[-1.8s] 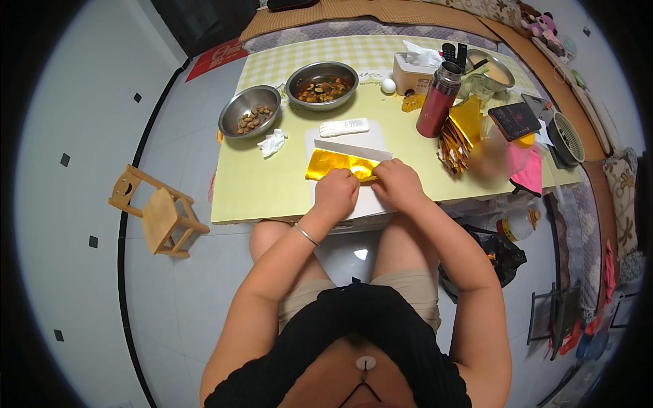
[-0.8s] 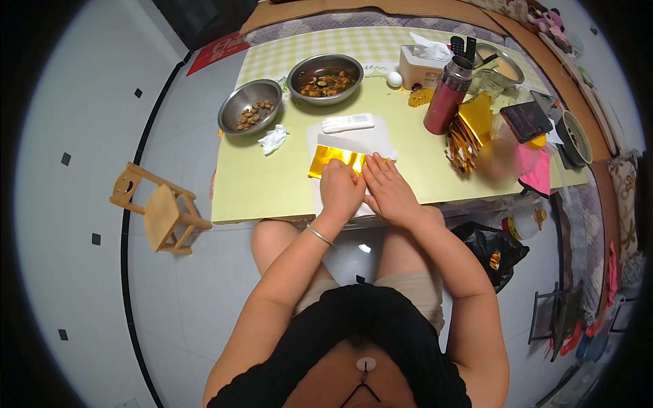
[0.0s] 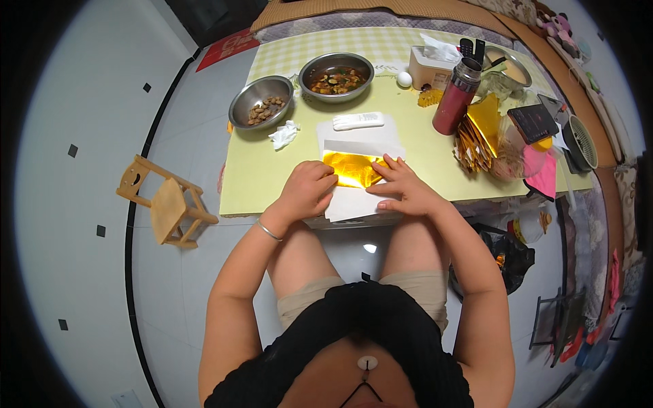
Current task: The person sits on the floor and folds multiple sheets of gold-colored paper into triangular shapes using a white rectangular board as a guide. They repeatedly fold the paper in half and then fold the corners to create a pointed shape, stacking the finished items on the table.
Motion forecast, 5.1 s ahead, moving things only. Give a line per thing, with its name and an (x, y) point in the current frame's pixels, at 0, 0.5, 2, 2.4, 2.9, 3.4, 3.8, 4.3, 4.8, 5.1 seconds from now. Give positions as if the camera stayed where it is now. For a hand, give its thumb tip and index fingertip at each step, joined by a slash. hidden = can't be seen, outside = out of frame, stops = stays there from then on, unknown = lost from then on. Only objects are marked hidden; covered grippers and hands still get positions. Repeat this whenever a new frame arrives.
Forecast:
gold foil paper sheet: (355, 168) (356, 176) (357, 182) (358, 183) (357, 183) (356, 183) (356, 182) (361, 180) (367, 185) (369, 184)
left hand: (329, 194)/(336, 179) (336, 206)/(344, 188) (337, 183)/(337, 166) (341, 180)/(340, 159) (340, 177)/(345, 154) (337, 179)/(341, 157) (337, 174)/(342, 152) (346, 190)/(352, 179) (363, 197)/(354, 188) (360, 198)/(354, 183)
right hand: (380, 208)/(368, 188) (371, 198)/(375, 186) (365, 193)/(372, 194) (364, 194)/(369, 187) (367, 192)/(363, 176) (364, 191)/(362, 173) (364, 189)/(359, 172) (363, 190)/(359, 173) (382, 183)/(380, 171) (387, 182)/(384, 169)

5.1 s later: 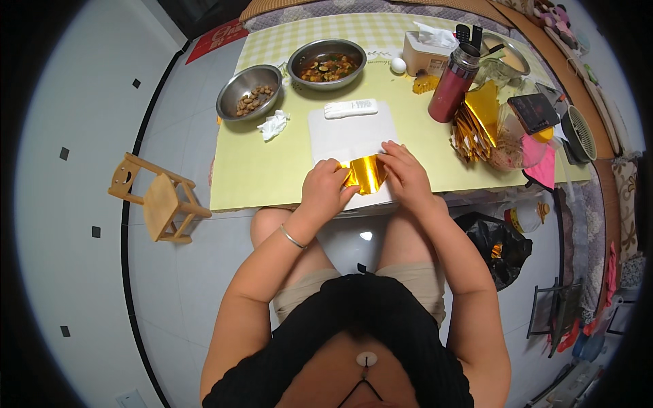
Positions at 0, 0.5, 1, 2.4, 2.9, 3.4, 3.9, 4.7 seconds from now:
gold foil paper sheet: (364, 173) (363, 174) (362, 171) (366, 172) (362, 172) (364, 194) (352, 156) (348, 158)
left hand: (354, 189)/(349, 172) (356, 188)/(351, 171) (350, 165)/(344, 147) (367, 205)/(358, 165) (345, 208)/(341, 174) (335, 203)/(337, 189) (316, 171)/(311, 166) (306, 170)/(307, 162)
right hand: (383, 171)/(379, 158) (376, 182)/(377, 156) (378, 168)/(373, 137) (376, 174)/(371, 145) (383, 187)/(377, 149) (393, 200)/(385, 174) (390, 162)/(393, 158) (391, 166)/(388, 161)

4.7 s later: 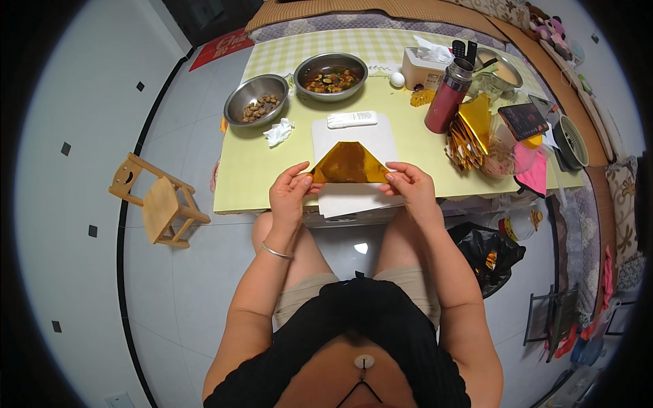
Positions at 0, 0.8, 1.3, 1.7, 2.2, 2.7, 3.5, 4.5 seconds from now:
gold foil paper sheet: (349, 164) (436, 129) (477, 118) stops
left hand: (309, 176)/(309, 168) (406, 155)/(402, 155) (472, 137)/(471, 143) (447, 153)/(443, 158) (354, 179)/(348, 168) stops
right hand: (389, 173)/(386, 168) (487, 174)/(479, 166) (516, 193)/(510, 185) (520, 131)/(528, 120) (544, 135)/(546, 128) (534, 132)/(531, 125) (538, 122)/(528, 116) (555, 138)/(546, 130)

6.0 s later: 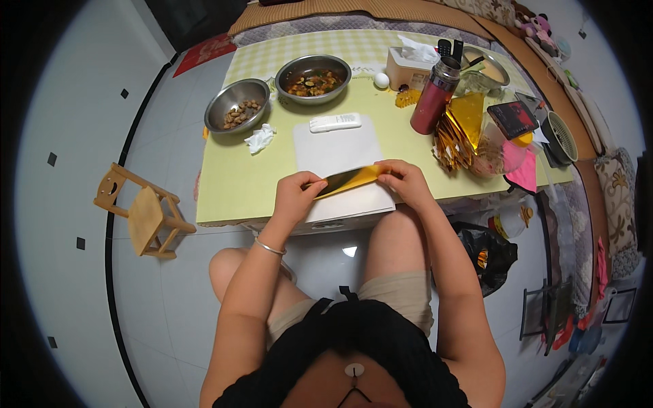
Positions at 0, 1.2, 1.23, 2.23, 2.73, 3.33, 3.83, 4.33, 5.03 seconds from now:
gold foil paper sheet: (347, 182) (340, 159) (340, 160) (336, 161) (340, 169) (343, 171) (339, 174) (342, 171) (354, 167)
left hand: (325, 184)/(322, 185) (322, 170)/(328, 158) (323, 172)/(332, 161) (305, 165)/(301, 161) (305, 173)/(303, 179) (310, 182)/(302, 177) (314, 199)/(318, 174) (331, 194)/(322, 177) (350, 177)/(341, 175)
right hand: (379, 180)/(377, 168) (369, 153)/(382, 153) (368, 153)/(382, 150) (370, 147)/(373, 139) (376, 158)/(378, 164) (377, 163)/(383, 169) (359, 194)/(359, 164) (369, 176)/(368, 170) (364, 173)/(364, 166)

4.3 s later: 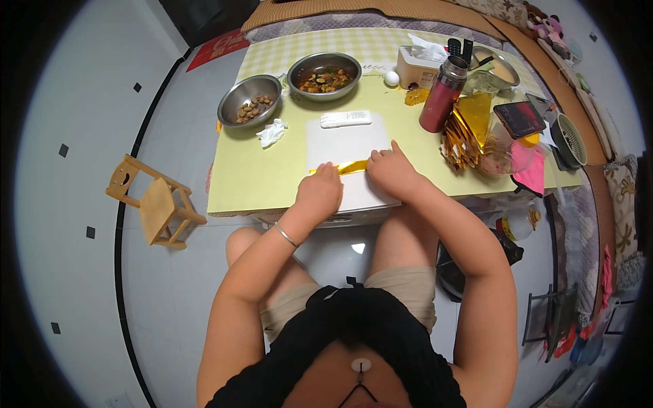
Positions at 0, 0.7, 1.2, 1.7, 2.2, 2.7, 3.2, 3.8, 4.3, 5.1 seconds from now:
gold foil paper sheet: (352, 166) (364, 163) (354, 166) (349, 168) (360, 164) (366, 160) (351, 150) (350, 168) (352, 176) (357, 168)
left hand: (340, 188)/(332, 171) (359, 172)/(350, 170) (339, 183)/(329, 182) (337, 192)/(333, 176) (352, 178)/(344, 172) (353, 165)/(351, 166) (329, 177)/(338, 174) (355, 222)/(356, 187) (330, 181)/(328, 179) (367, 210)/(358, 171)
right hand: (378, 171)/(377, 166) (373, 169)/(373, 162) (378, 176)/(379, 156) (372, 189)/(368, 167) (381, 169)/(380, 165) (380, 159)/(381, 158) (387, 163)/(388, 123) (383, 206)/(379, 196) (375, 173)/(377, 172) (379, 161)/(387, 160)

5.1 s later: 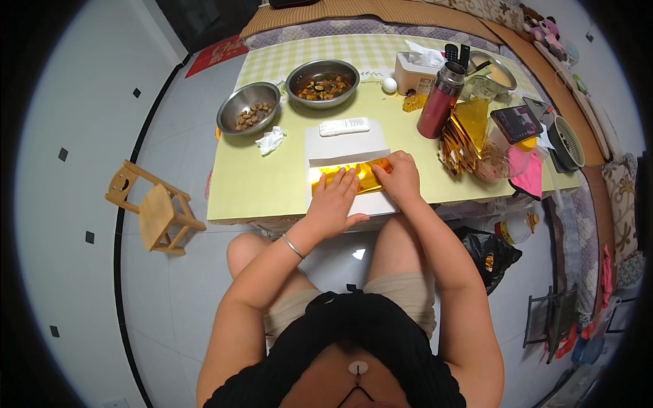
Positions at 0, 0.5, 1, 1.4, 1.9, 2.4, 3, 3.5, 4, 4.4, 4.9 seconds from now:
gold foil paper sheet: (354, 174) (353, 174) (352, 178) (355, 173) (348, 172) (343, 171) (344, 170) (342, 170) (342, 178) (344, 195) (341, 192)
left hand: (365, 216)/(355, 178) (366, 221)/(359, 179) (337, 227)/(335, 183) (352, 198)/(349, 186) (364, 192)/(360, 192) (356, 186)/(348, 188) (354, 182)/(346, 190) (351, 179)/(344, 186) (335, 195)/(331, 191) (319, 226)/(326, 209) (322, 209)/(325, 202)
right hand: (376, 167)/(384, 166) (383, 167)/(389, 153) (376, 208)/(379, 179) (383, 193)/(382, 189) (376, 189)/(378, 187) (365, 177)/(370, 174) (359, 210)/(359, 174) (356, 215)/(356, 173) (357, 222)/(345, 186) (374, 216)/(360, 206) (345, 213)/(350, 206)

